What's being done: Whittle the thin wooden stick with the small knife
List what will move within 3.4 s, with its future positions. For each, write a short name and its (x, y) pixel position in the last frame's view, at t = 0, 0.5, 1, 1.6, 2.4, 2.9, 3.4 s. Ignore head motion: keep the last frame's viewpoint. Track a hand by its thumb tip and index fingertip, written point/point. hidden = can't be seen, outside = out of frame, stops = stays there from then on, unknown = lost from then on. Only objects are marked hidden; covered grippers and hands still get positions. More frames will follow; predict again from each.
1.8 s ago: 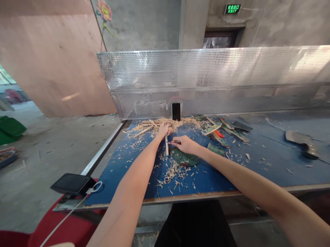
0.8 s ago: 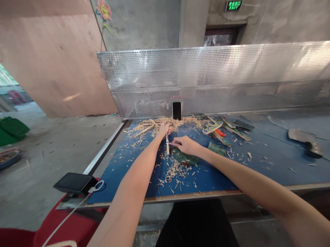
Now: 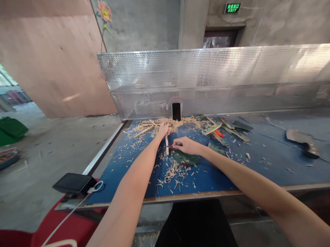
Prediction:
small knife: (172, 147) (174, 139) (172, 142) (172, 147) (173, 147) (173, 157) (174, 138)
right hand: (173, 148)/(175, 151) (176, 140)/(175, 142) (173, 142)/(172, 145) (172, 147)/(175, 150) (172, 148)/(176, 151) (171, 159)/(175, 160) (175, 140)/(174, 142)

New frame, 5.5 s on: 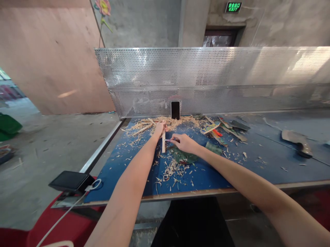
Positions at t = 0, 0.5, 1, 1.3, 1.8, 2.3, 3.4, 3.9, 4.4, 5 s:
small knife: (170, 141) (170, 140) (170, 148) (170, 141) stops
right hand: (171, 141)/(172, 144) (170, 141)/(173, 144) (170, 148)/(173, 150) (169, 141)/(171, 144) (169, 141)/(171, 144) (170, 141)/(171, 143) (171, 140)/(173, 144) (170, 146)/(175, 148) (172, 139)/(174, 142) (170, 142)/(173, 145)

